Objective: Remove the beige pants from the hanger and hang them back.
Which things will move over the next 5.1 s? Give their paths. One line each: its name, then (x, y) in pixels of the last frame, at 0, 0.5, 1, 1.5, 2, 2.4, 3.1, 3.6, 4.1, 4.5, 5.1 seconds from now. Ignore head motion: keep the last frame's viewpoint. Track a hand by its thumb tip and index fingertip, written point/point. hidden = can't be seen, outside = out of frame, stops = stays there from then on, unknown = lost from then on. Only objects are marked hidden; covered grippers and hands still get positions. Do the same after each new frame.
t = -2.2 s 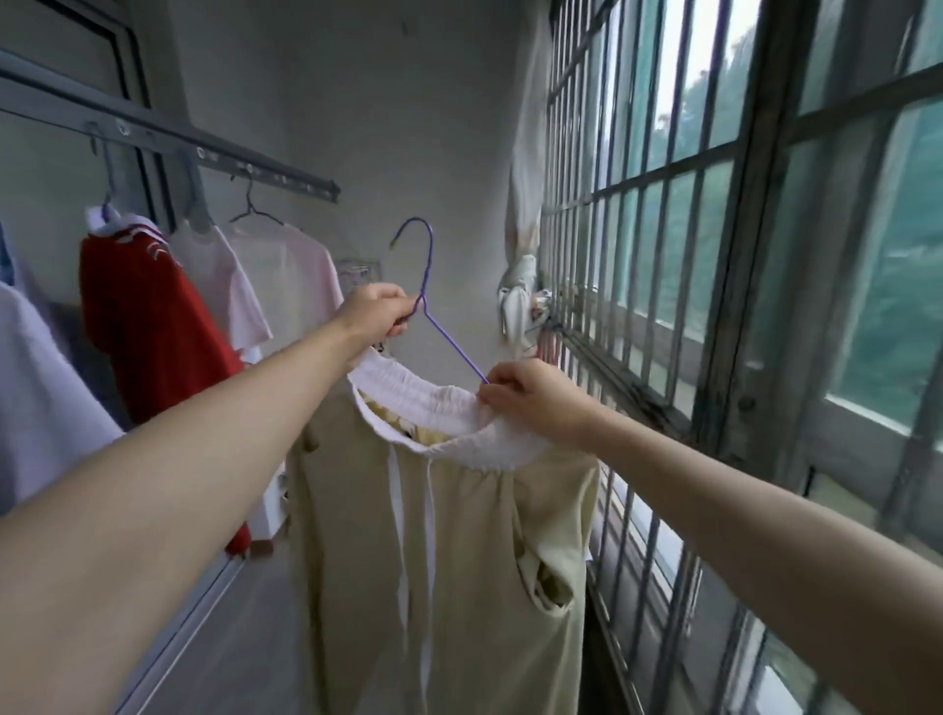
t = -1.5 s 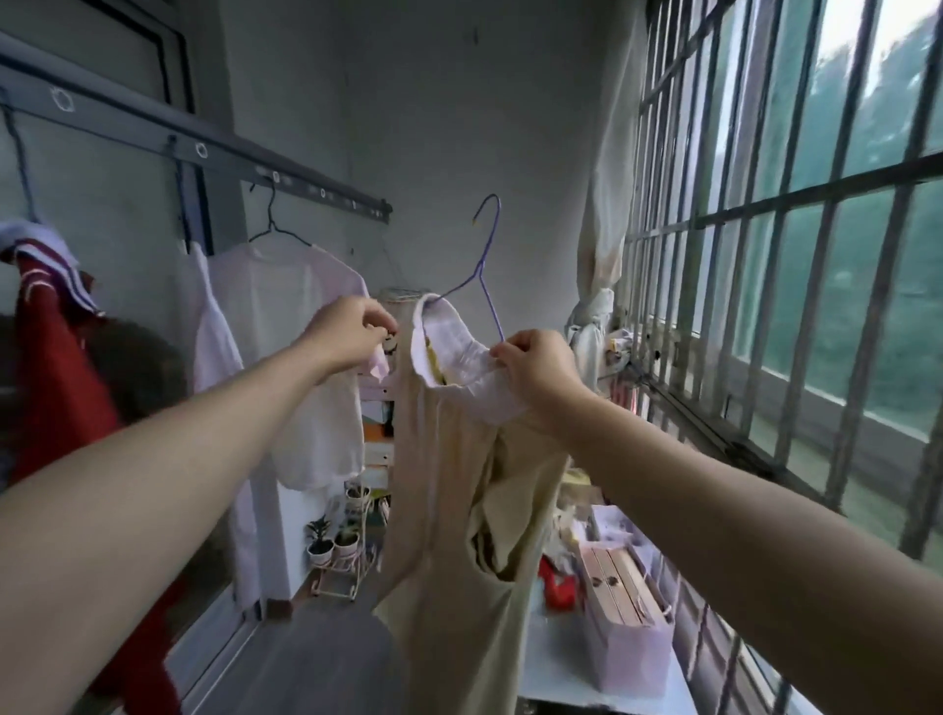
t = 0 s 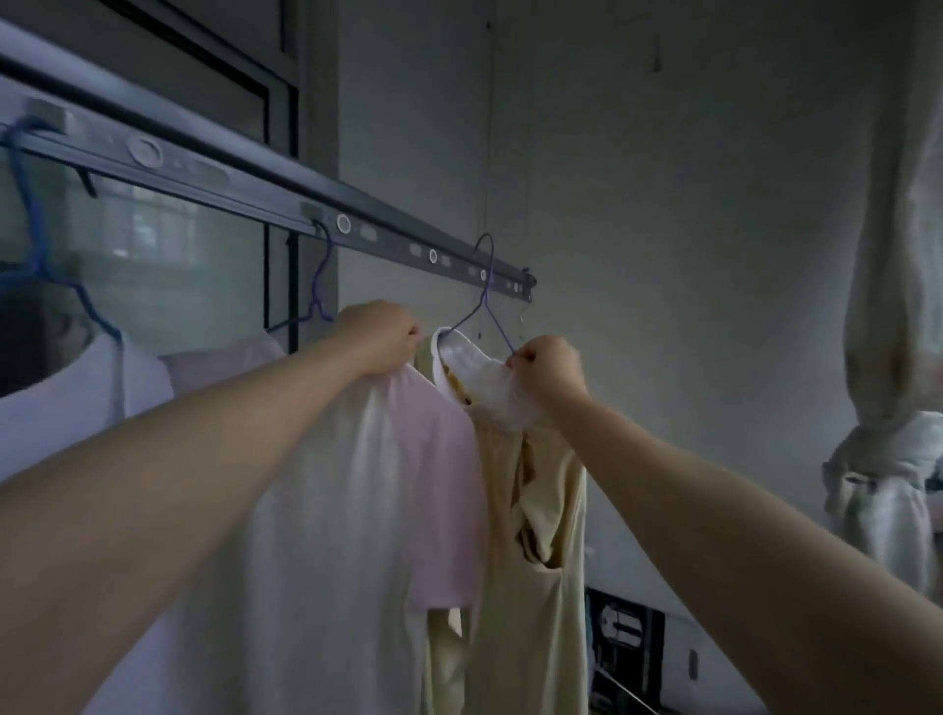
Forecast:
beige pants on purple hanger: (516, 553) (486, 469) (464, 450) (456, 445) (473, 486) (467, 456) (444, 503) (456, 560) outside stops
white T-shirt with pink sleeves: (339, 531) (329, 504) (318, 502) (315, 504) (314, 516) (320, 522) (306, 518) (303, 557) outside stops
left hand: (408, 335)/(406, 354) (361, 296)/(364, 308) (350, 298)/(351, 310) (346, 297)/(347, 310) (339, 304)/(345, 316) (344, 305)/(348, 316) (329, 309)/(333, 320) (327, 328)/(342, 325) (128, 573)/(209, 539) unknown
right hand: (524, 360)/(509, 369) (462, 342)/(453, 348) (447, 349)/(437, 354) (438, 358)/(427, 363) (447, 359)/(439, 365) (464, 346)/(449, 353) (425, 364)/(416, 371) (405, 350)/(386, 353) (282, 650)/(252, 576) unknown

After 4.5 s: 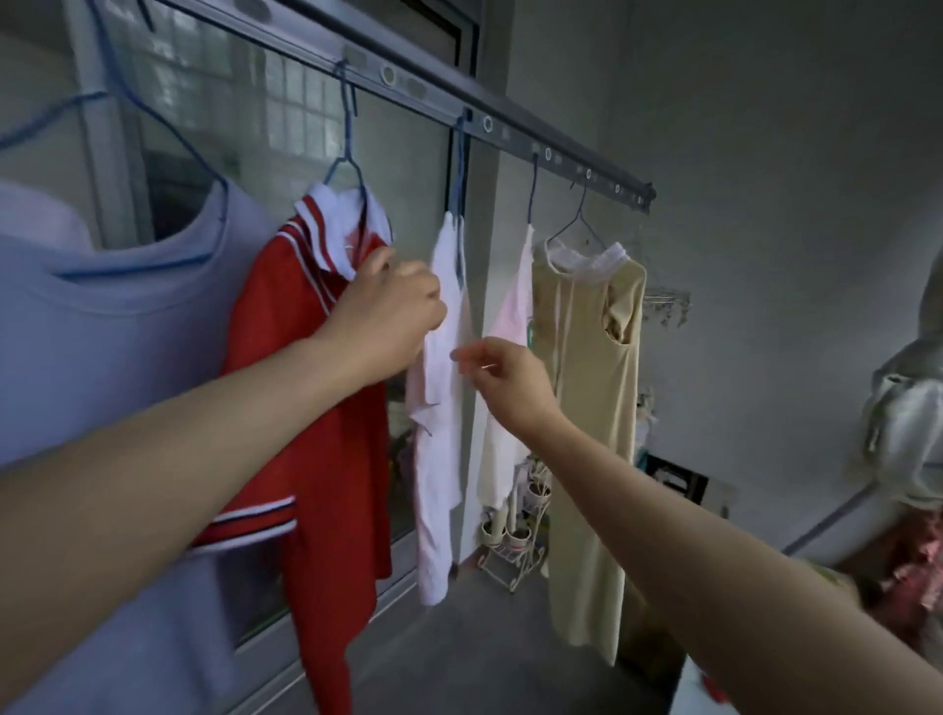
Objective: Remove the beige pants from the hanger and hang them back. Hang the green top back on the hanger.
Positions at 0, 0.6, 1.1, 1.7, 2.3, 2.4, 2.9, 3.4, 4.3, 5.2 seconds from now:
right hand: (474, 366)/(451, 358) outside unknown

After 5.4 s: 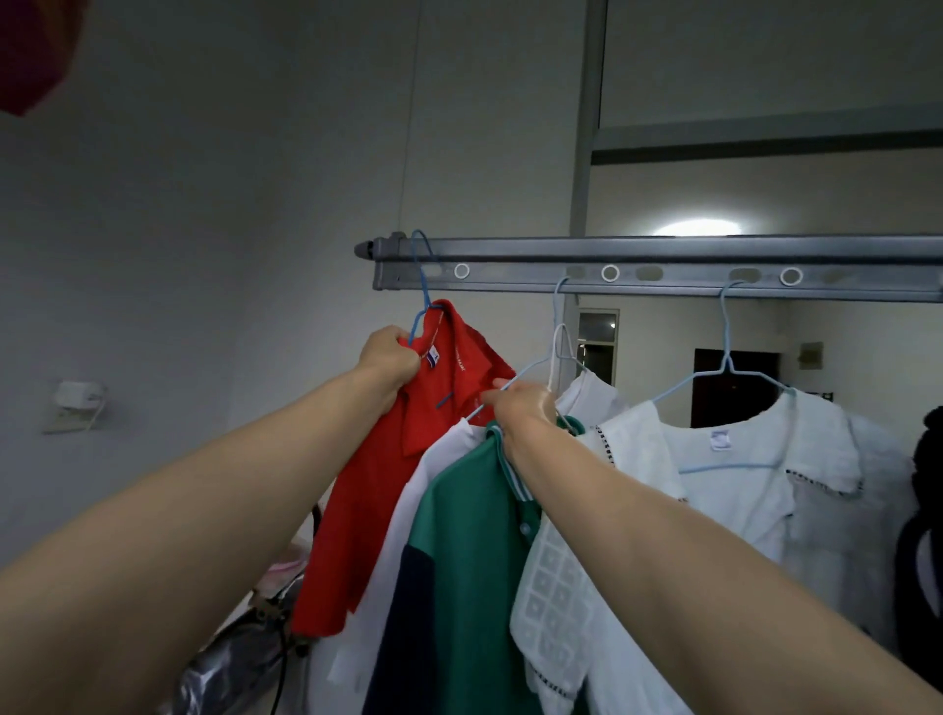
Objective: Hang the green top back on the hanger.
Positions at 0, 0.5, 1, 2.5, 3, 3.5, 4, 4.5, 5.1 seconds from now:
green polo with navy sleeves on white hanger: (464, 575) (480, 570) (500, 579) hidden hidden hidden hidden hidden hidden
plain red polo on blue hanger: (376, 486) (380, 496) (378, 535) hidden hidden hidden hidden hidden hidden
left hand: (411, 363)/(425, 344) (424, 367)/(427, 358) (462, 358)/(484, 328) unknown
right hand: (481, 396)/(484, 386) (502, 400)/(506, 389) (530, 394)/(567, 373) unknown

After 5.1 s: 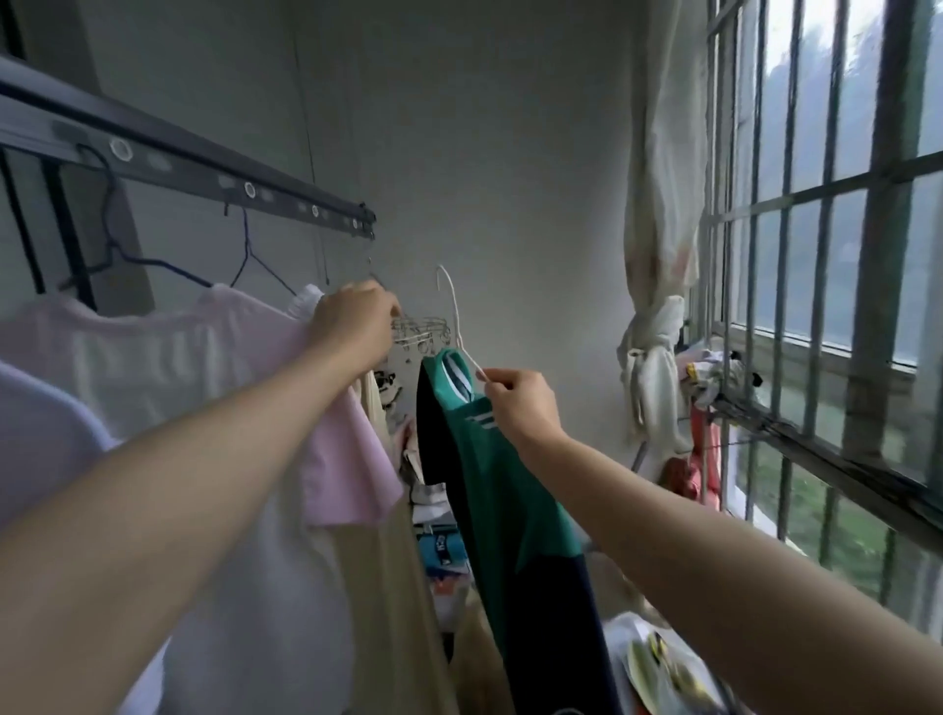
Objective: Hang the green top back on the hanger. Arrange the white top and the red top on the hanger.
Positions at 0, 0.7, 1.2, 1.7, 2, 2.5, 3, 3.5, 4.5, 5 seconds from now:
beige pants on purple hanger: (386, 560) (323, 420) (303, 401) (324, 392) (319, 395) (310, 404) (328, 418) (374, 614) stops
green polo with navy sleeves on white hanger: (508, 538) (391, 419) (346, 385) (345, 376) (337, 372) (328, 387) (385, 426) stops
left hand: (380, 314)/(399, 309) (280, 273)/(275, 268) (240, 256)/(245, 245) (238, 249)/(248, 241) (237, 252)/(246, 246) (234, 255)/(241, 248) (267, 273)/(277, 278) (295, 307)/(315, 313) unknown
right hand: (495, 387)/(471, 373) (387, 295)/(370, 289) (348, 272)/(330, 262) (340, 276)/(325, 267) (326, 275)/(313, 266) (308, 284)/(305, 283) (339, 306)/(331, 285) (359, 365)/(349, 347) unknown

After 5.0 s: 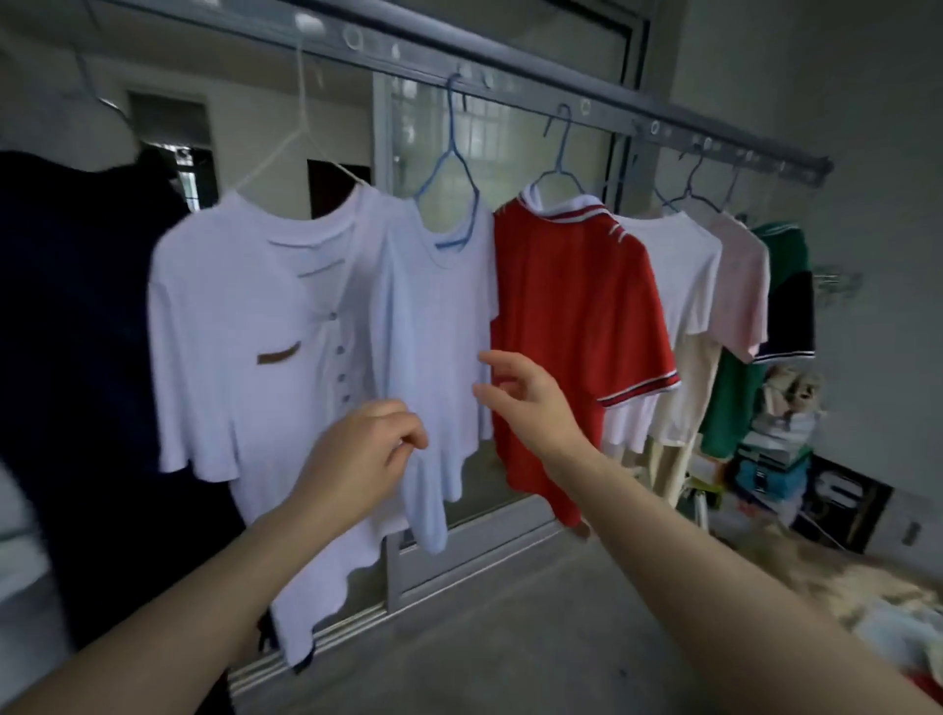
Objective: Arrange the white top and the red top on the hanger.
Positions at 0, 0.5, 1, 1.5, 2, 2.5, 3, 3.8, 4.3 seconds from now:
white buttoned V-neck top: (280, 398) (280, 398) (280, 398) (280, 398) (293, 386) (288, 381) (211, 379) (187, 387) (290, 355)
left hand: (401, 443)/(421, 449) (85, 336)/(131, 338) outside (116, 187)/(141, 192) (177, 168)/(202, 161) (180, 225)/(151, 218) (83, 151)/(77, 155) (37, 163)/(70, 151) outside
right hand: (473, 386)/(474, 360) (258, 349)/(288, 353) outside (228, 224)/(190, 189) (365, 238)/(342, 207) (198, 178)/(195, 207) (358, 211)/(365, 179) (282, 217)/(290, 151) outside

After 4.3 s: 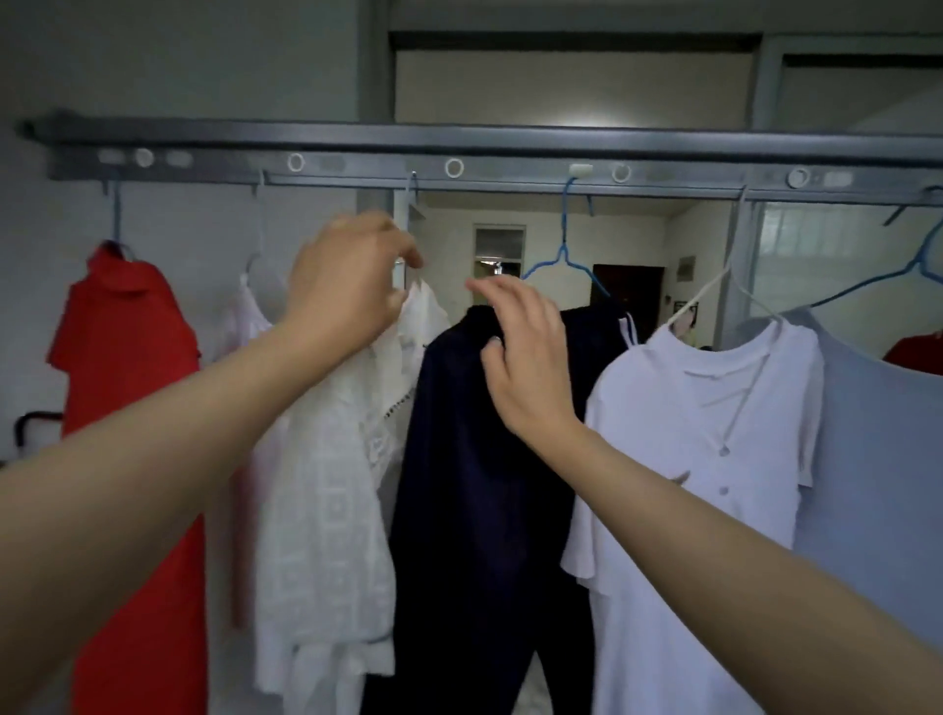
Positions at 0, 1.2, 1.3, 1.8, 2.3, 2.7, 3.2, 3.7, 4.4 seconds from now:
plain red polo on blue hanger: (133, 472) (133, 472) (133, 472) (133, 472) (133, 472) (133, 472) (133, 472) (133, 472) outside
white T-shirt with daisy print: (248, 442) (108, 490) (107, 479) (105, 450) (112, 450) (156, 439) (176, 438) (104, 452) (29, 461)
left hand: (396, 283)/(415, 256) (174, 318)/(142, 318) (130, 309)/(130, 321) (83, 293)/(86, 279) (93, 287)/(88, 293) (168, 258)/(176, 262) (157, 292)/(161, 279) (173, 288)/(184, 306) outside
right hand: (501, 343)/(476, 279) (223, 321)/(178, 319) (254, 314)/(253, 299) (275, 278)/(291, 239) (303, 275)/(280, 268) (342, 299)/(340, 295) (327, 286)/(313, 261) (173, 261)/(148, 265) (134, 314)/(118, 310)

